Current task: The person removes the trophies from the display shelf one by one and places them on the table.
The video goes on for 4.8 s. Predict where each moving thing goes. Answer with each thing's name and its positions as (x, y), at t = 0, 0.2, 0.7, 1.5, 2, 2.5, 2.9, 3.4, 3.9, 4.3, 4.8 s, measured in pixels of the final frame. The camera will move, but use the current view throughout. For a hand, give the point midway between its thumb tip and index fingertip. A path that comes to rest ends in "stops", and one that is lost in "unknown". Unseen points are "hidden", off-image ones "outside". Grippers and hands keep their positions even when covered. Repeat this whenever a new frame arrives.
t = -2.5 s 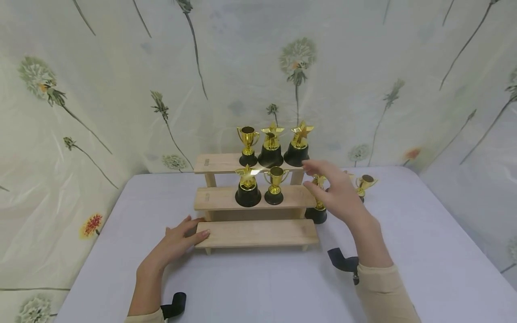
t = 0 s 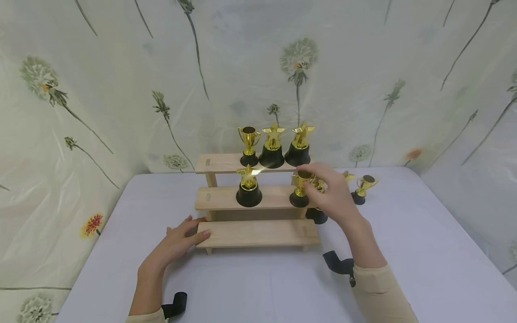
gold cup trophy with black base: (301, 189) (303, 188) (321, 184) (341, 182) (346, 179) (349, 184) (342, 198) (338, 204) (340, 204) (335, 208) (335, 208)
right hand: (309, 176) (312, 175) (331, 171) (351, 169) (357, 168) (360, 172) (350, 187) (349, 193) (351, 194) (347, 184) (321, 176)

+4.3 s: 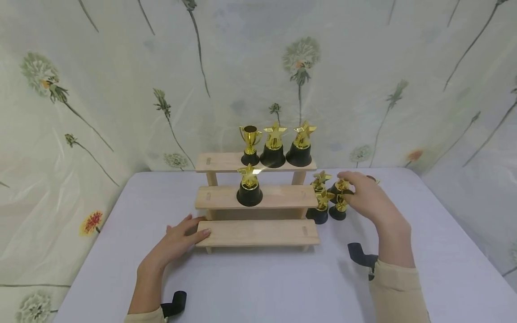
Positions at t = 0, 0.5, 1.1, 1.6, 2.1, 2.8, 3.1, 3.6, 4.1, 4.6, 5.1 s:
gold star trophy with black base: (250, 186) (250, 186) (250, 186) (250, 186) (250, 186) (252, 190) (255, 191) (277, 189) (309, 182) (341, 177) (362, 180)
right hand: (348, 184) (323, 176) (314, 176) (292, 180) (273, 171) (262, 175) (264, 176) (287, 177) (325, 167) (357, 162) (379, 163)

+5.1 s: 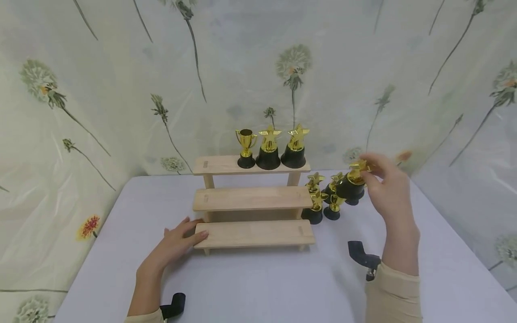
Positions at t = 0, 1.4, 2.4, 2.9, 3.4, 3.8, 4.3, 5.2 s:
gold star trophy with black base: (353, 180) (355, 206) (353, 204) (353, 204) (349, 209) stops
right hand: (369, 163) (367, 194) (369, 194) (369, 195) (364, 182) (345, 171) (322, 149) (305, 133)

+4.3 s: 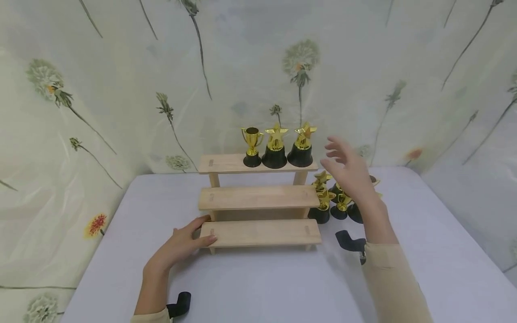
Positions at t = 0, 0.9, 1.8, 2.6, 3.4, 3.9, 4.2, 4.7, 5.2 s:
gold star trophy with black base: (301, 146) (302, 145) (307, 150) (321, 177) (326, 192) (335, 202) (335, 209) (333, 216) (331, 222)
right hand: (330, 148) (312, 131) (318, 138) (334, 160) (340, 179) (346, 186) (343, 193) (342, 205) (343, 213)

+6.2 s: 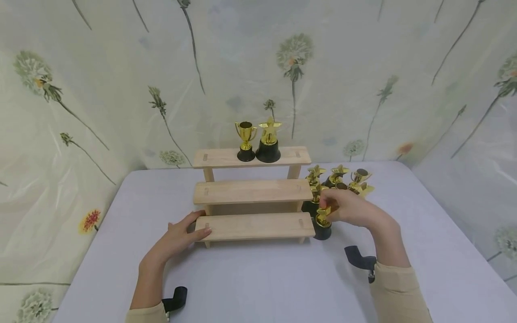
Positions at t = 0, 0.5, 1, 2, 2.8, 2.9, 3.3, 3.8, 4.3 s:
gold star trophy with black base: (268, 141) (268, 141) (268, 141) (268, 141) (270, 146) (270, 146) (273, 148) (283, 154) (298, 163)
right hand: (333, 213) (324, 201) (309, 172) (282, 130) (279, 128) (281, 128) (285, 131) (296, 137) (312, 147)

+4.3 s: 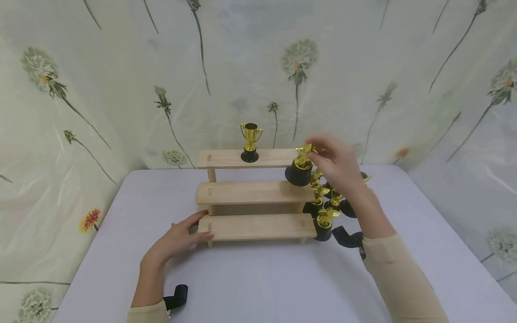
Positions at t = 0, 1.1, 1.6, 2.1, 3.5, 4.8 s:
gold star trophy with black base: (301, 165) (338, 188) (352, 195) (351, 205) (346, 218) (344, 221)
right hand: (315, 149) (351, 173) (364, 180) (363, 193) (357, 205) (312, 170)

